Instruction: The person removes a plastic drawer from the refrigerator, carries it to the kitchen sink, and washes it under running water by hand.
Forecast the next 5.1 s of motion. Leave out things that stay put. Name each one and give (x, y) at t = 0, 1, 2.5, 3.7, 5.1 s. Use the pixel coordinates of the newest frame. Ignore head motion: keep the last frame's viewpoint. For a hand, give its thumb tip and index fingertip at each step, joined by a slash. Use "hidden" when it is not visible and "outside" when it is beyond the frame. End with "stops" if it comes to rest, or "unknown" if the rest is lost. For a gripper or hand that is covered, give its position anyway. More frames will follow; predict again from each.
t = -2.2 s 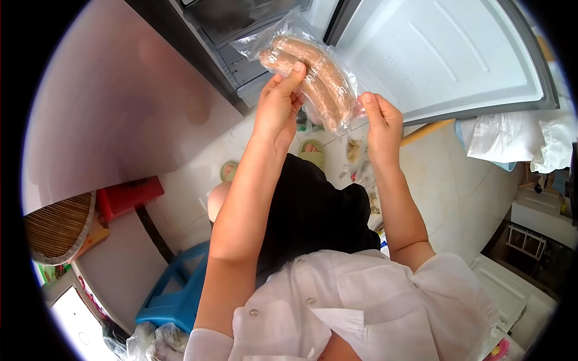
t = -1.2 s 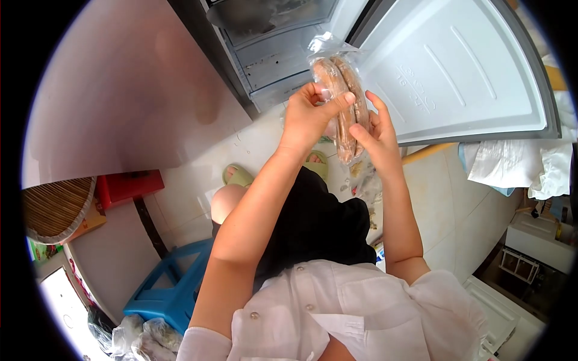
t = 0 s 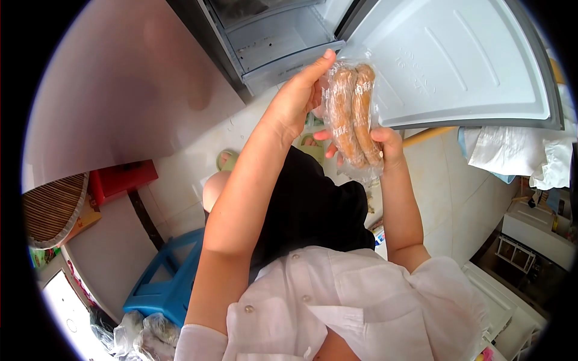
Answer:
clear plastic pack of two sausages: (350, 115) (341, 105) (371, 86) (366, 98) (371, 98)
left hand: (329, 52)/(345, 74) (328, 66)/(323, 45) (351, 87)/(349, 79) (352, 87)/(354, 79) (347, 63)/(365, 79)
right hand: (377, 133)/(328, 118) (366, 132)/(332, 105) (384, 128)/(372, 97) (360, 114)/(361, 84) (389, 72)/(390, 78)

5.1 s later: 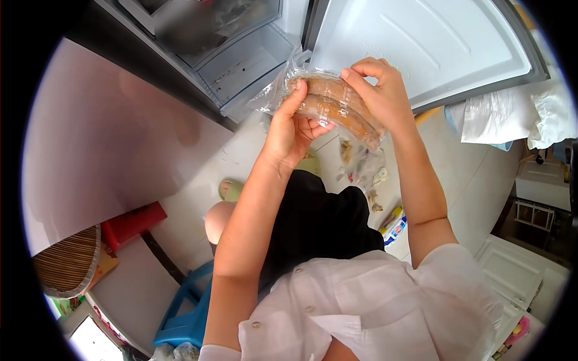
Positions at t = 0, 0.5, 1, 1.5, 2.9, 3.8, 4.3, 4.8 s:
left hand: (299, 79)/(324, 88) (297, 81)/(324, 90) (297, 84)/(323, 92) (304, 104)/(320, 96) (307, 117)/(321, 95) (309, 115)/(324, 95) (311, 115)/(326, 94) (314, 115)/(327, 95)
right hand: (345, 74)/(349, 79) (340, 71)/(347, 81) (338, 72)/(345, 83) (342, 76)/(348, 85) (350, 83)/(359, 95) (347, 81)/(354, 92) (349, 83)/(355, 92) unknown

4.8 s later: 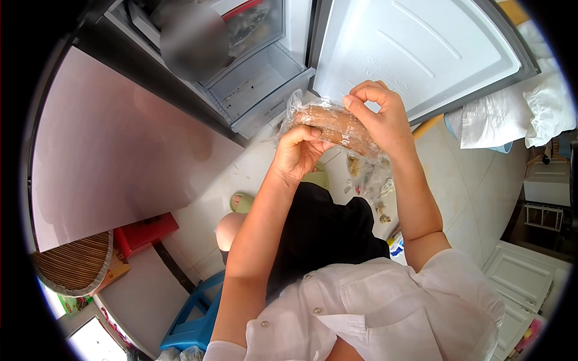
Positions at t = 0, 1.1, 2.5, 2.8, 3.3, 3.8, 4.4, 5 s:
clear plastic pack of two sausages: (335, 125) (329, 115) (333, 138) (333, 139) (333, 139) (330, 139) (328, 140) (337, 133)
left hand: (315, 130)/(327, 112) (301, 113)/(312, 103) (303, 111)/(296, 118) (304, 112)/(297, 119) (305, 113)/(299, 123) (305, 114)/(299, 124) (304, 116)/(299, 125) (300, 111)/(278, 92)

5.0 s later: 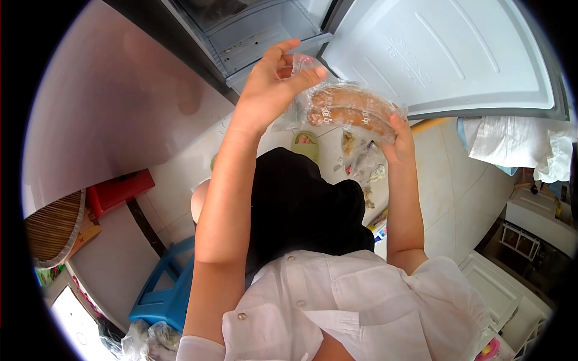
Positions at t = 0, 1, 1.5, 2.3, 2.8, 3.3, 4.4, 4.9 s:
clear plastic pack of two sausages: (352, 108) (346, 107) (344, 108) (342, 108) (341, 109) (340, 108) (360, 91) (360, 88)
left hand: (321, 72)/(295, 46) (315, 73)/(295, 54) (315, 72)/(294, 54) (311, 72)/(293, 56) (309, 72)/(293, 57) (310, 72)/(293, 56) (304, 78)/(286, 48) (307, 79)/(286, 51)
right hand: (395, 115)/(382, 101) (384, 125)/(383, 110) stops

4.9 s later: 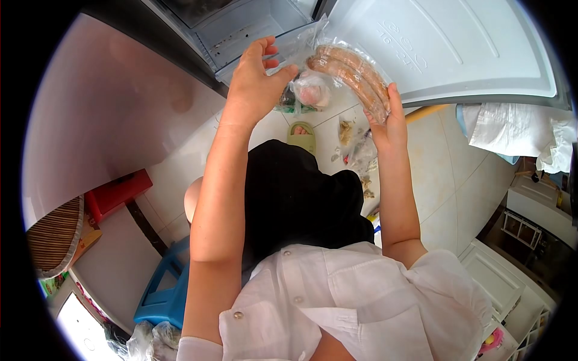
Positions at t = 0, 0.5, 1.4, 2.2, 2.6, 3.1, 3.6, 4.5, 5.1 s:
clear plastic pack of two sausages: (352, 76) (340, 63) (314, 65) (323, 69) (325, 64) (327, 66) (332, 72) (273, 74) outside
left hand: (295, 68)/(272, 41) (325, 73)/(312, 67) (315, 62)/(308, 68) (320, 67)/(319, 71) (326, 70)/(323, 70) (332, 72)/(323, 80) (329, 69)/(321, 74) (242, 69)/(253, 65) outside/(124, 360)
right hand: (396, 83)/(381, 80) (380, 89)/(359, 73) (342, 100)/(335, 80) (352, 96)/(339, 83) (348, 97)/(340, 88) (345, 100)/(342, 94) (365, 97)/(348, 94) (427, 151)/(379, 141) (243, 185)/(223, 177)

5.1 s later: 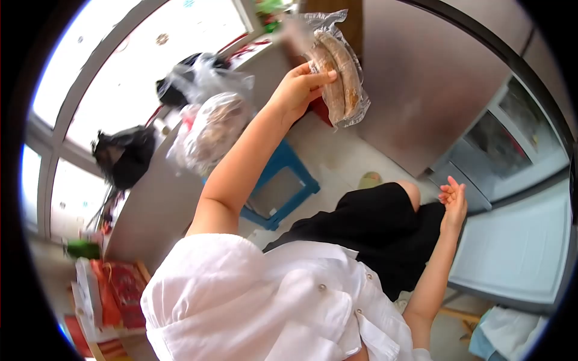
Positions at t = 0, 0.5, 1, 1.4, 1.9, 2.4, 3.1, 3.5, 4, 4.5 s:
clear plastic pack of two sausages: (336, 77) (179, 102) (180, 100) (181, 106) (189, 111) hidden hidden hidden hidden hidden
clear plastic refrigerator drawer: (462, 185) (462, 185) (462, 185) (462, 185) (462, 185) (462, 185) (462, 185) (462, 185) (469, 175) (469, 179)
left hand: (333, 72)/(332, 67) (174, 100)/(182, 102) (176, 97)/(182, 99) (182, 100)/(181, 93) (191, 107)/(186, 102) (219, 77)/(211, 63) (480, 163)/(482, 153) (470, 160)/(469, 157) (469, 163)/(467, 161) (468, 158)/(466, 156)
right hand: (465, 185)/(450, 179) (449, 163)/(441, 162) (449, 172)/(441, 170) unknown

